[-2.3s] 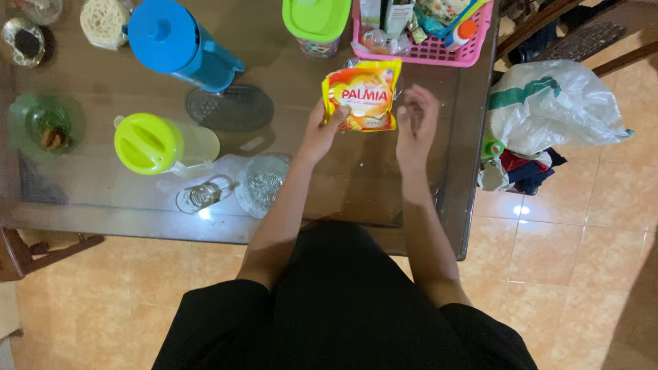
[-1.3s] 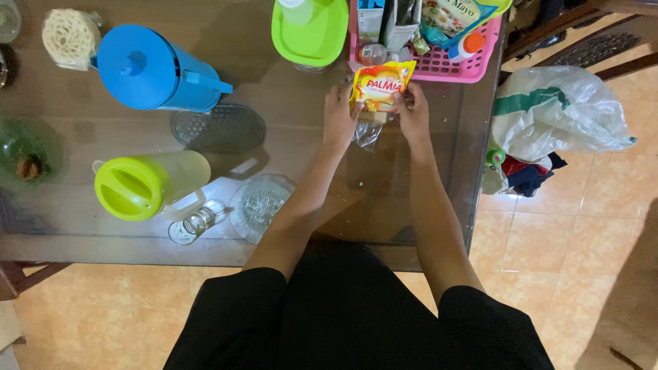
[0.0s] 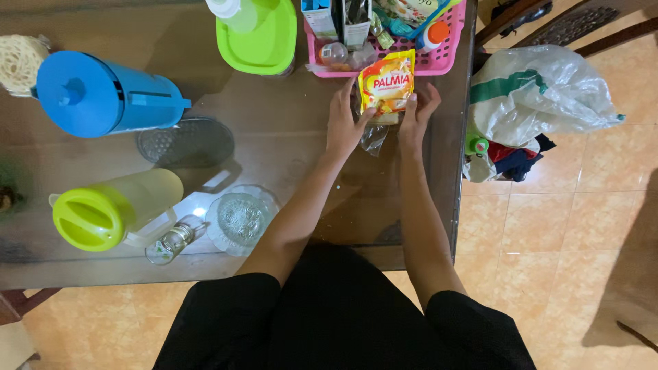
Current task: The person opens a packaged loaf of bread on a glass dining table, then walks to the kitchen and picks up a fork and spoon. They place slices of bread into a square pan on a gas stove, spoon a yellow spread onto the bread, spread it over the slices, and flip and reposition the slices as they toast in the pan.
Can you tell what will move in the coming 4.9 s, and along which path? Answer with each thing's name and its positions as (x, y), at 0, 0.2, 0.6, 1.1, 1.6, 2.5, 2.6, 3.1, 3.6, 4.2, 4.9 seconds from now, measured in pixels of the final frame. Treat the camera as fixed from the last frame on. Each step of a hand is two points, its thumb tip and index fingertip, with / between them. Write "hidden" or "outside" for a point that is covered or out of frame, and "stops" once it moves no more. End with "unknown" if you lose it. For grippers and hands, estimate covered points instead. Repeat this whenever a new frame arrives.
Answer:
pitcher with lime-green lid: (116, 209) (116, 209) (116, 209) (116, 209) (116, 209) (116, 209) (116, 209) (114, 212) (75, 150) (13, 94) (39, 133)
blue plastic pitcher: (108, 97) (108, 97) (108, 97) (108, 97) (108, 97) (108, 97) (108, 97) (108, 97) (112, 102) (87, 91) (107, 131)
left hand: (375, 109)/(351, 79) (359, 127)/(351, 128) (321, 176)/(350, 163) (282, 235)/(309, 213) (256, 284)/(241, 258) outside/(109, 366) outside (119, 272)/(45, 252) (81, 211)/(25, 174) (40, 176)/outside (161, 264)/(166, 242)
right hand: (414, 97)/(429, 86) (411, 116)/(413, 109) (348, 208)/(345, 177) (300, 287)/(282, 255) (258, 300)/(249, 278) outside/(140, 358) (151, 354)/(140, 327) (121, 204)/(127, 164) (103, 148)/(110, 98) (89, 154)/(107, 135) (234, 244)/(261, 237)

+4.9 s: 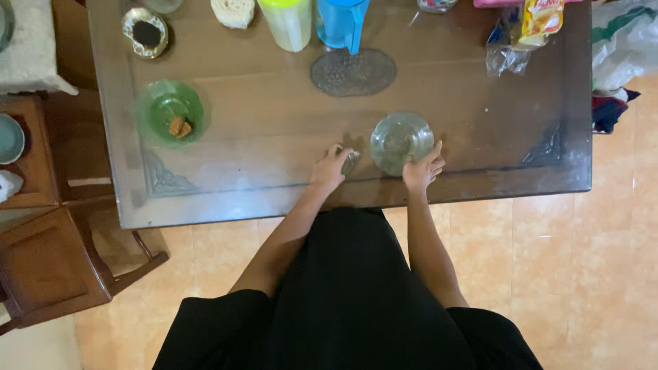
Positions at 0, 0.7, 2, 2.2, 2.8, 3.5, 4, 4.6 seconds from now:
small clear glass mug: (347, 160) (309, 130) (324, 146) (324, 146) hidden hidden hidden hidden
clear glass bowl: (402, 144) (374, 132) (379, 139) (379, 139) hidden hidden hidden hidden
left hand: (341, 176)/(351, 151) (316, 155)/(305, 113) (539, 272)/(542, 253) (566, 278)/(568, 261) outside outside outside outside
right hand: (408, 155)/(443, 140) (385, 154)/(412, 134) (550, 265)/(529, 235) (589, 311)/(581, 284) outside outside outside outside

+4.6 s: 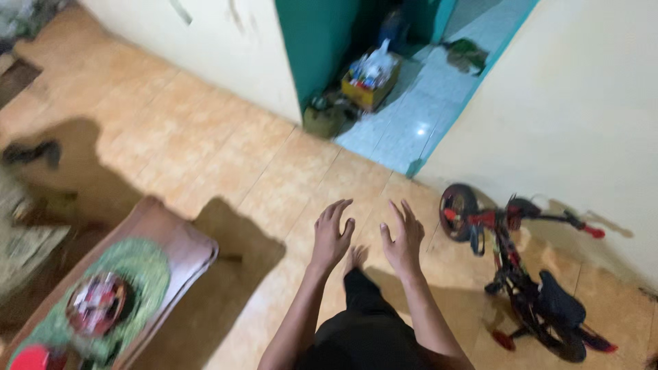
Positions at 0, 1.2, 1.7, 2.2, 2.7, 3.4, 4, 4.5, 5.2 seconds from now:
left hand: (352, 218)/(349, 198) outside outside outside outside outside outside outside outside
right hand: (382, 224)/(391, 200) outside outside outside outside outside outside outside outside

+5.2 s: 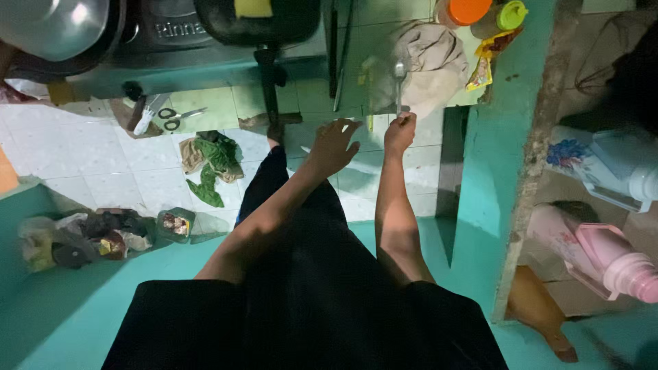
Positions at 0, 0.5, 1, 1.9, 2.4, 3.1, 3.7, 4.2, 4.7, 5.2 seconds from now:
metal spoon: (399, 83) (315, 52) (259, 2) outside (222, 8) (125, 66) (23, 205) outside outside outside
left hand: (357, 145)/(359, 122) (298, 110)/(289, 85) (243, 80)/(231, 51) (217, 65)/(206, 37) (208, 86)/(197, 59) (141, 115)/(135, 107) (21, 232)/(15, 230) outside outside outside
right hand: (404, 115)/(402, 115) (339, 90)/(336, 92) (296, 27)/(296, 20) (281, 39)/(281, 29) (254, 54)/(254, 51) (164, 120)/(166, 116) (68, 218)/(67, 210) outside outside outside

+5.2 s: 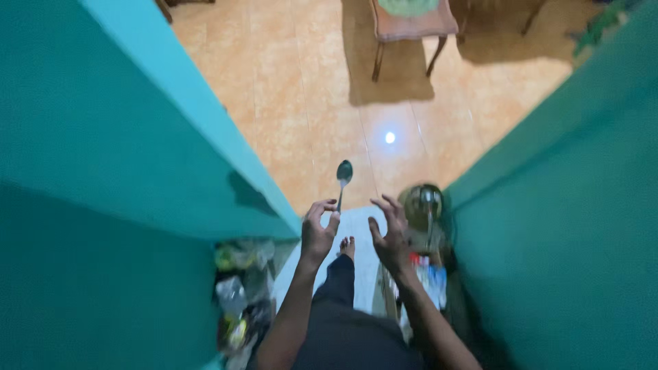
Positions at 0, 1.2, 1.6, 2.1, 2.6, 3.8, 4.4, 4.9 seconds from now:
metal spoon: (342, 183) outside outside outside outside outside outside outside
left hand: (335, 214)/(333, 211) outside outside outside outside outside outside outside
right hand: (371, 222)/(374, 203) outside outside outside outside outside outside outside

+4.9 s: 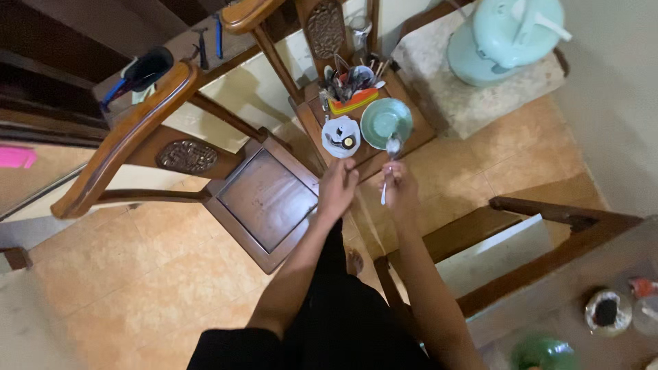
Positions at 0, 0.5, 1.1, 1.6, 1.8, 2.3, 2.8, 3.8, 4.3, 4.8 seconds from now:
metal spoon: (391, 156) (366, 100) (367, 93) (364, 89) (360, 86) (377, 78) (452, 146) (377, 110) (376, 93) (365, 90)
metal fork: hidden hidden hidden hidden hidden (337, 83) (406, 139) (361, 124) hidden hidden
left hand: (354, 174)/(350, 165) (333, 85)/(325, 74) (333, 88)/(323, 86) (332, 80)/(327, 78) (330, 80)/(327, 78) (314, 61)/(312, 58) (390, 109)/(381, 100) (332, 101)/(327, 100) (339, 79)/(338, 75) (327, 92)/(319, 84)
right hand: (388, 170)/(387, 166) (364, 111)/(361, 106) (364, 105)/(362, 101) (360, 102)/(358, 98) (357, 101)/(355, 96) (371, 98)/(369, 88) (422, 167)/(421, 168) (362, 129)/(364, 120) (364, 109)/(364, 101) (355, 108)/(356, 98)

